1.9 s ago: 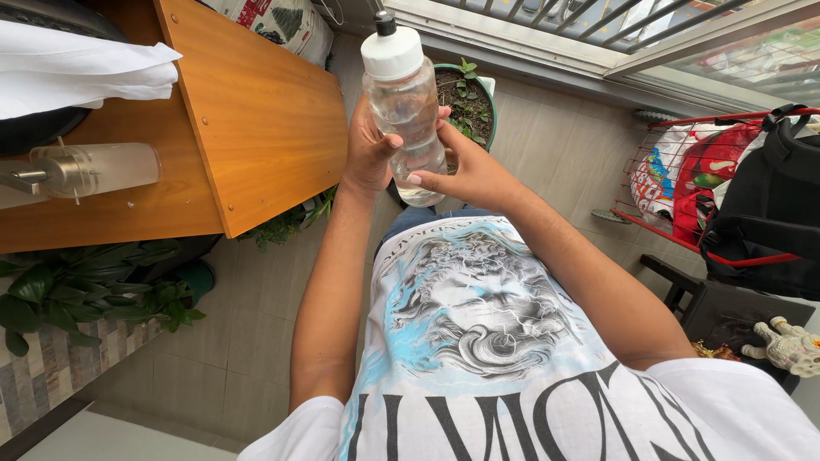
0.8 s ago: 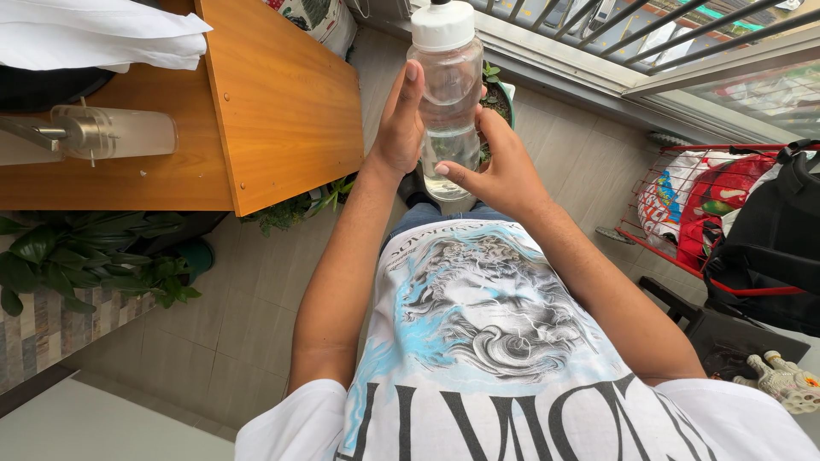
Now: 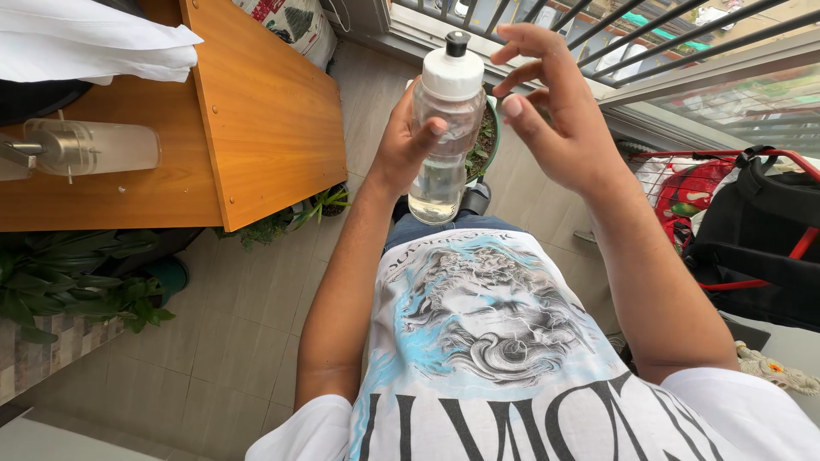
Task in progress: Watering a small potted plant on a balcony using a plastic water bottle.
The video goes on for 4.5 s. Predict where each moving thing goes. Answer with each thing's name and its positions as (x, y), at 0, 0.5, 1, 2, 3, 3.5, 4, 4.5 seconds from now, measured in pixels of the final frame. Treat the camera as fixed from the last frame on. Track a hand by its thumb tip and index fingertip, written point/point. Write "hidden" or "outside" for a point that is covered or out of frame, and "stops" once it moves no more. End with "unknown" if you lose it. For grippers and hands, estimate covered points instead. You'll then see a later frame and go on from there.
clear plastic water bottle with white cap: (446, 131) (469, 161) (454, 166) (468, 226) (479, 174) (483, 118) (478, 126) (485, 155)
left hand: (427, 116)/(453, 81) (487, 209)/(481, 118) (466, 212)/(466, 123) (456, 276)/(490, 211) (498, 227)/(499, 142) (509, 157)/(483, 86) (505, 148)/(482, 82) (375, 35)/(399, 0)
right hand: (501, 102)/(510, 43) (486, 216)/(473, 115) (491, 193)/(449, 131) (477, 266)/(491, 195) (479, 201)/(509, 149) (455, 145)/(510, 78) (462, 183)/(482, 101) (467, 190)/(479, 142)

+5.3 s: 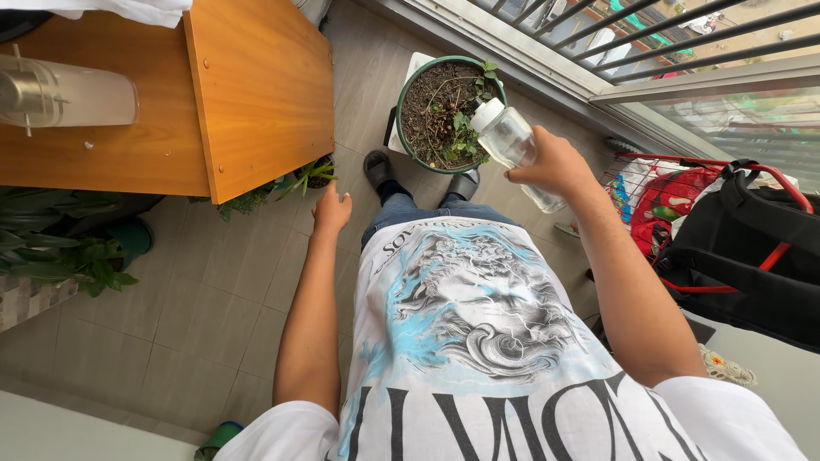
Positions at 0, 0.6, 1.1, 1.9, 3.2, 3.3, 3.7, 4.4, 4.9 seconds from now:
clear plastic water bottle with white cap: (518, 151) (528, 139) (531, 133) (575, 124) (615, 56) (616, 55) (618, 59) (628, 64) (608, 66)
left hand: (347, 195)/(333, 178) (351, 216)/(339, 208) (446, 147)/(415, 78) (519, 148)/(542, 85) (354, 224)/(335, 220) (348, 233)/(331, 232) (357, 226)/(344, 223) (352, 221)/(340, 218) (351, 219)/(339, 216)
right hand: (510, 177)/(531, 149) (528, 168)/(547, 137) (535, 165)/(553, 125) (747, 109)/(681, 43) (623, 51)/(645, 16) (628, 48)/(644, 13) (641, 58)/(659, 9) (637, 55)/(670, 10) (611, 58)/(646, 9)

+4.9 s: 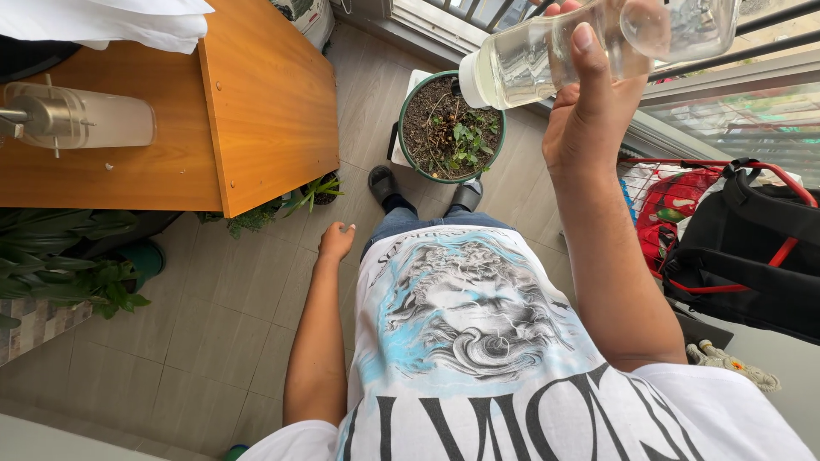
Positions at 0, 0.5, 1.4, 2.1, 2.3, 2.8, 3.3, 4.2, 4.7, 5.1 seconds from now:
clear plastic water bottle with white cap: (583, 46) (558, 48) (540, 55) (550, 66) (558, 66) (566, 69) stops
left hand: (353, 226)/(341, 224) (357, 229)/(346, 229) (348, 219)/(338, 216) (411, 127)/(408, 96) (451, 127)/(452, 83) (460, 113)/(461, 94) (460, 112)/(463, 96) (461, 109)/(461, 90) (462, 113)/(459, 93) (461, 114)/(460, 98)
right hand: (583, 36)/outside (568, 32)/outside (547, 42)/(565, 16) (560, 54)/(572, 26) (568, 53)/(581, 30) (577, 55)/(587, 34) (581, 51)/(589, 34) (585, 48)/(580, 24) (588, 51)/(589, 26) (582, 52)/(586, 23)

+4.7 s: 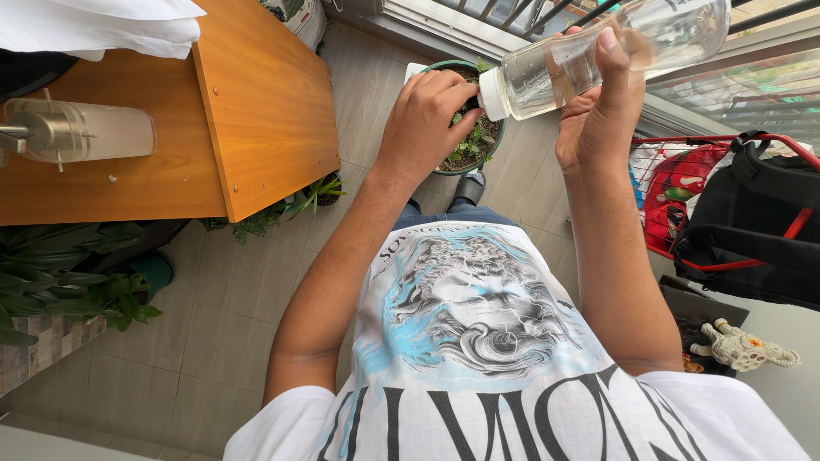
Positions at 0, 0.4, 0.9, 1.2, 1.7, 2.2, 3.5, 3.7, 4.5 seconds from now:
clear plastic water bottle with white cap: (592, 59) (591, 61) (589, 62) (589, 60) (592, 58) (591, 59) (577, 50) (576, 53) (563, 58)
left hand: (479, 113)/(476, 93) (478, 114)/(476, 98) (478, 115)/(476, 97) (478, 115)/(477, 99) (477, 113)/(480, 95) (480, 118)/(479, 94) (372, 199)/(364, 190) (364, 226)/(355, 221) (370, 233)/(363, 233)
right hand: (612, 43)/(609, 16) (606, 45)/(606, 13) (609, 44)/(617, 15) (607, 46)/(623, 18) (608, 44)/(612, 15) (609, 43)/(612, 11) (581, 35)/outside (586, 39)/outside (536, 68)/(573, 11)

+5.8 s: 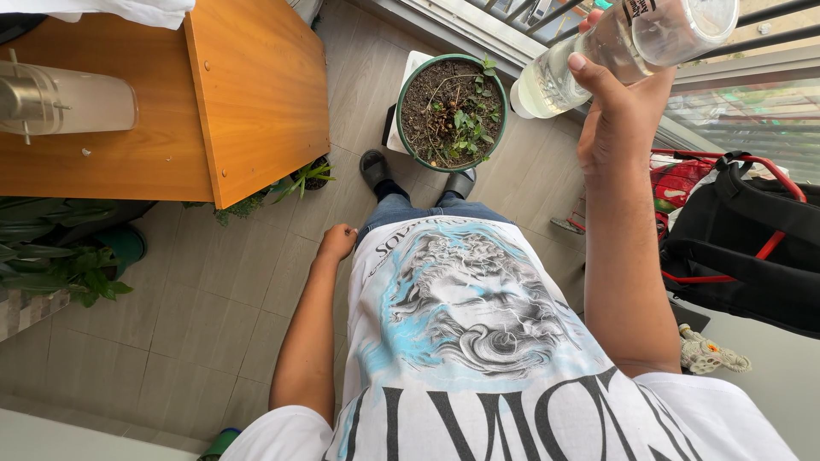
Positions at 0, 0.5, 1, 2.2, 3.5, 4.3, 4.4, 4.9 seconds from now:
clear plastic water bottle with white cap: (610, 53) (577, 35) (537, 34) (664, 75) (645, 79) (623, 57) (628, 58) (624, 49)
left hand: (356, 231)/(353, 233) (357, 231)/(355, 233) (350, 230)/(347, 233) (353, 236)/(353, 235) (588, 153)/(585, 57) (370, 197)/(349, 174) (351, 211)/(335, 202) (342, 231)/(337, 236)
right hand: (575, 67)/(632, 9) (555, 41)/outside (506, 38)/outside (639, 72)/(699, 36) (611, 130)/(654, 37) (556, 72)/(609, 20) (560, 64)/(609, 21) (571, 39)/(610, 1)

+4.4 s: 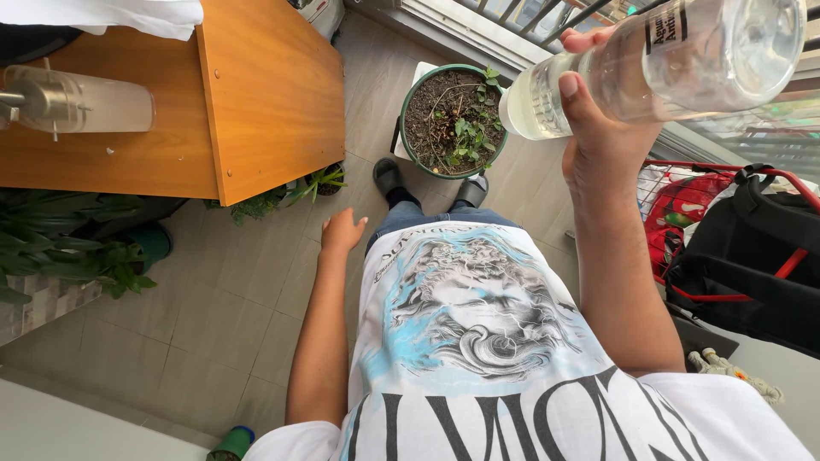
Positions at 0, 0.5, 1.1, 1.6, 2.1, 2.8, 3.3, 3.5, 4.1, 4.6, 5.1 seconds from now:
clear plastic water bottle with white cap: (628, 73) (622, 65) (633, 53) (628, 56) (563, 57) (431, 128) (425, 90) (453, 87) (497, 84) (485, 86) (461, 68)
left hand: (366, 220)/(351, 211) (357, 239)/(353, 244) (370, 233)/(368, 236) (394, 161)/(393, 138) (496, 154)/(454, 52) (477, 150)/(442, 72) (473, 120)/(425, 41) (500, 120)/(458, 43) (544, 110)/(497, 37) (526, 115)/(494, 56) (500, 115)/(490, 76)
right hand: (562, 80)/(609, 38) (569, 57)/(607, 21) (595, 56)/outside (581, 60)/outside (491, 94)/(530, 33) (476, 180)/(508, 53) (541, 153)/(550, 95) (558, 157)/(564, 110) (603, 159)/(595, 129) (610, 164)/(607, 133) (553, 175)/(547, 148)

